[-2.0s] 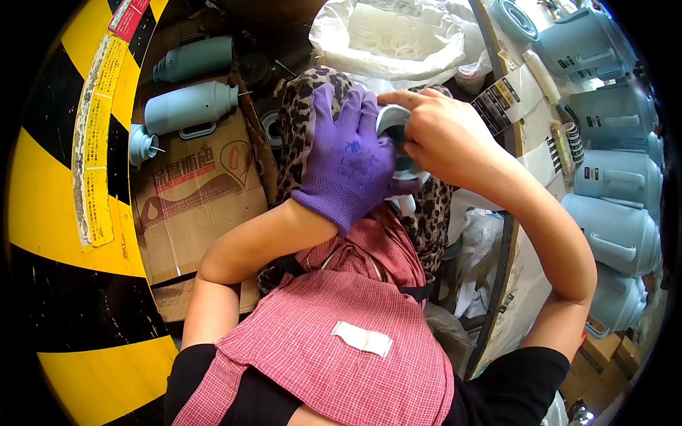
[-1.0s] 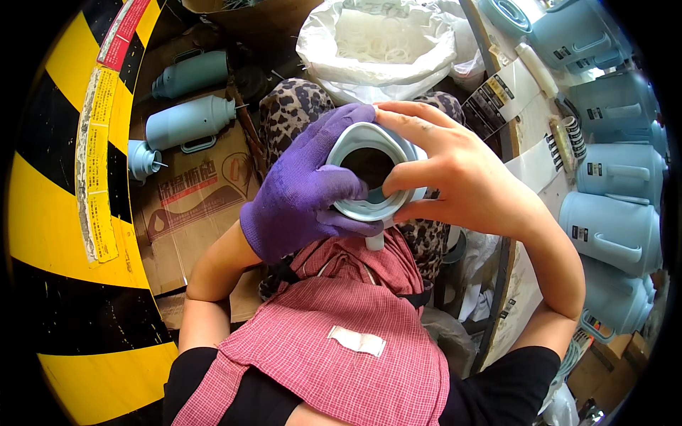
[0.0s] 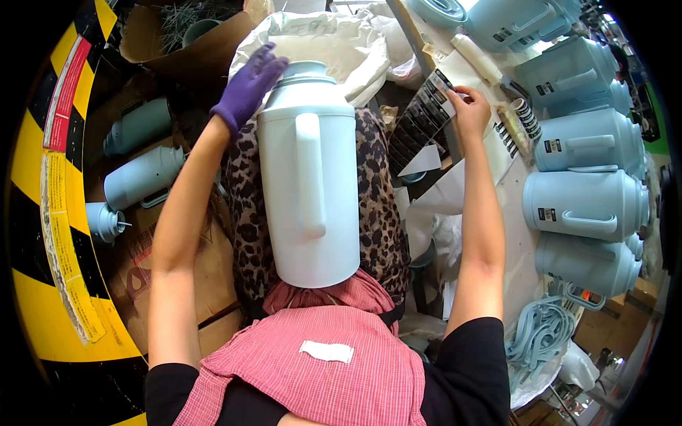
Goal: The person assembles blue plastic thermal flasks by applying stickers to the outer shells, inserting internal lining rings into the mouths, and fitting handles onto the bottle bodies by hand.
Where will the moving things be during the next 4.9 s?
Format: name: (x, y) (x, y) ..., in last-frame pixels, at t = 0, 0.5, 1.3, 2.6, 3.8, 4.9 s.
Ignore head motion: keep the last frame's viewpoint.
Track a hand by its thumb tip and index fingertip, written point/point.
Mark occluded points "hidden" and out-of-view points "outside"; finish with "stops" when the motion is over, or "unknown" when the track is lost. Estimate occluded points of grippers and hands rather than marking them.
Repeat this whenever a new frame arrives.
light blue flask shell: (309, 179) (310, 185) (313, 189) (310, 196) (310, 184) (316, 200)
black rectangular label sticker: hidden hidden (385, 238) (344, 271) hidden hidden
white backing strip of logo stickers: (499, 149) (499, 149) (499, 149) (464, 170) (461, 177) (459, 176)
left hand: (275, 69)/(276, 45) (247, 212)/(244, 189) (310, 288)/(288, 248) (285, 78)/(279, 78) (287, 60)/(296, 66) (208, 167)/(223, 156)
right hand: (447, 92)/(453, 91) (440, 91)/(449, 82) (399, 233)/(404, 206) (513, 128)/(519, 122) (480, 139)/(485, 129) (484, 134)/(490, 124)

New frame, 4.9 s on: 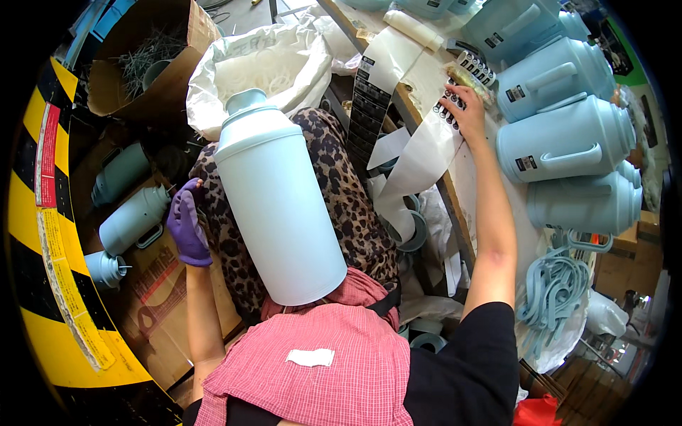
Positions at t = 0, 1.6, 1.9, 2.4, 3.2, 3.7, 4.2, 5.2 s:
light blue flask shell: (277, 202) (277, 202) (278, 207) (284, 207) (252, 198) (257, 210) (315, 152) (406, 241)
narrow black logo sticker: hidden (326, 187) (263, 177) (274, 159) (216, 137) (208, 182) (211, 173) hidden
round blue flask base cap: hidden hidden hidden hidden hidden hidden (464, 353) (509, 314)
white backing strip of logo stickers: (428, 149) (458, 147) stops
left hand: (181, 195)/(193, 183) (197, 219)/(207, 196) (243, 178)/(242, 171) (257, 159)/(240, 157) (216, 100)/(229, 84) (238, 105)/(241, 107) (311, 162)/(312, 147) (292, 201)/(295, 178)
right hand: (442, 101)/(446, 89) (343, 179)/(347, 169) (277, 172)/(284, 166) (282, 155)/(294, 153) (453, 293)/(450, 295) (430, 346)/(435, 343) (479, 367)/(482, 350) (454, 352)/(502, 329)

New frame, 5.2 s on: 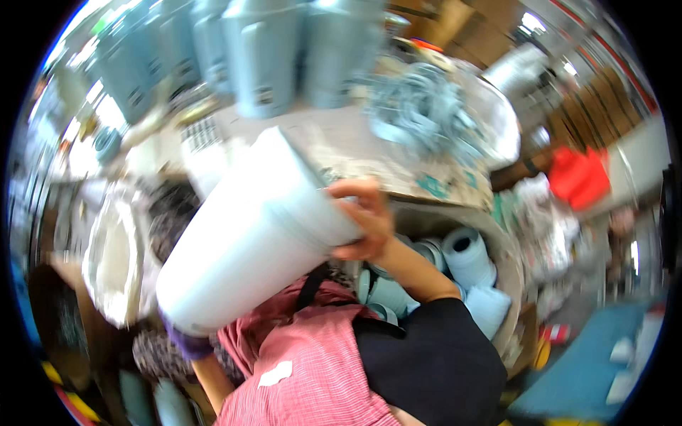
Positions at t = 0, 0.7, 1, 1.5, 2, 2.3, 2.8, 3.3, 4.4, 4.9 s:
light blue flask shell: (250, 240) (244, 266) (195, 268) (190, 270) (197, 244) (181, 287) (187, 318) (167, 314) (218, 328) (175, 376)
narrow black logo sticker: hidden (210, 351) (201, 356) (184, 367) hidden hidden hidden hidden hidden hidden
round blue flask base cap: (314, 186) (310, 197) (246, 183) (210, 200) (262, 157) (261, 226) (269, 311) (249, 315) hidden hidden
blue U-shaped carrying handle: hidden hidden hidden hidden hidden hidden hidden hidden (175, 348) (77, 278)
left hand: (190, 300)/(178, 287) (193, 323)/(182, 312) (156, 344)/(142, 341) (170, 348)/(152, 344) (150, 317)/(130, 308) (129, 369)/(103, 352) (101, 345)/(74, 298) (77, 332)/(60, 293) (239, 369)/(212, 352) (203, 395)/(136, 417)
right hand: (327, 259)/(326, 200) (353, 269)/(338, 225) (292, 210)/(262, 172) (254, 269)/(216, 216) (272, 173)/(257, 157) (264, 209)/(242, 209) (386, 91)/(386, 79) (437, 80)/(442, 79) (191, 269)/(150, 253) (139, 264)/(120, 220)

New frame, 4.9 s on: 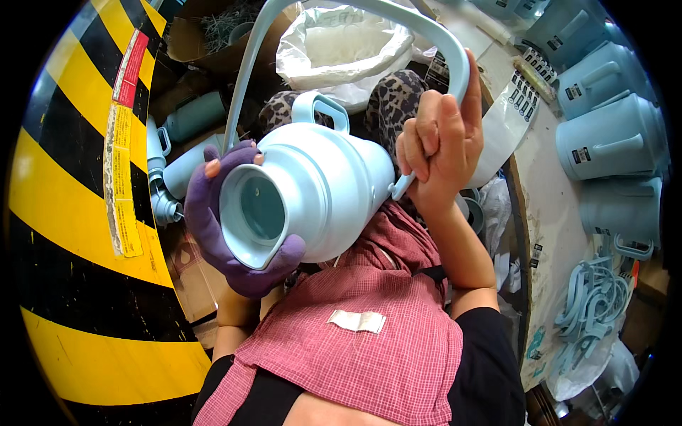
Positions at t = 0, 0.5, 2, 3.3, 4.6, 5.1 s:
light blue flask shell: (309, 192) (340, 220) (343, 229) (313, 172) hidden hidden
blue U-shaped carrying handle: (357, 5) (344, 81) (341, 97) outside hidden hidden
left hand: (308, 242)/(206, 159) (222, 343)/(166, 235) (268, 175)/(273, 133) (185, 118)/(211, 58) (356, 134)/(357, 133) (260, 137)/(254, 125)
right hand: (446, 103)/(465, 56) (428, 119)/(422, 82) (401, 145)/(400, 97) (376, 95)/(359, 76) (443, 164)/(451, 140) (409, 133)/(409, 125)

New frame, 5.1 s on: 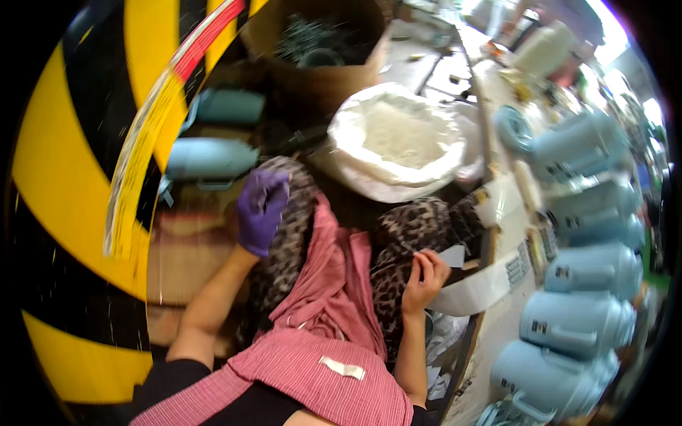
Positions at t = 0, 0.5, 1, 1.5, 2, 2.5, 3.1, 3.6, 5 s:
light blue flask shell with sprue: hidden hidden hidden (137, 184) (146, 180) (161, 237) (203, 239) stops
light blue flask shell with sprue: hidden hidden hidden hidden hidden hidden (145, 98) (118, 110) (108, 123)
left hand: (287, 195)/(289, 181) (333, 265)/(335, 262) (233, 175)/(221, 160) (189, 147)/(175, 145) (182, 226)/(165, 226) (197, 297)/(193, 297) (190, 112)/(180, 104) (138, 108)/(135, 104) (97, 155)/(97, 160)
right hand: (413, 258)/(416, 252) (373, 274)/(370, 268) (420, 258)/(435, 240) (414, 265)/(420, 252) (428, 246)/(434, 238) (428, 241)/(436, 235) (421, 226)/(433, 221) (402, 193)/(414, 188) (400, 187)/(413, 178)

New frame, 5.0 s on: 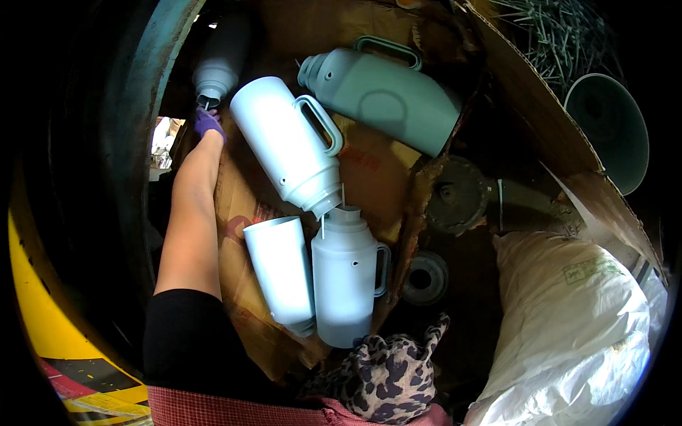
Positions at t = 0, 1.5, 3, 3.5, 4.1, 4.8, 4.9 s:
light blue flask shell with sprue: (221, 59) (236, 425) hidden hidden hidden hidden hidden
left hand: (199, 103)/(204, 104) (247, 366)/(263, 375) outside unknown
right hand: outside (266, 378)/(222, 386) outside outside outside unknown

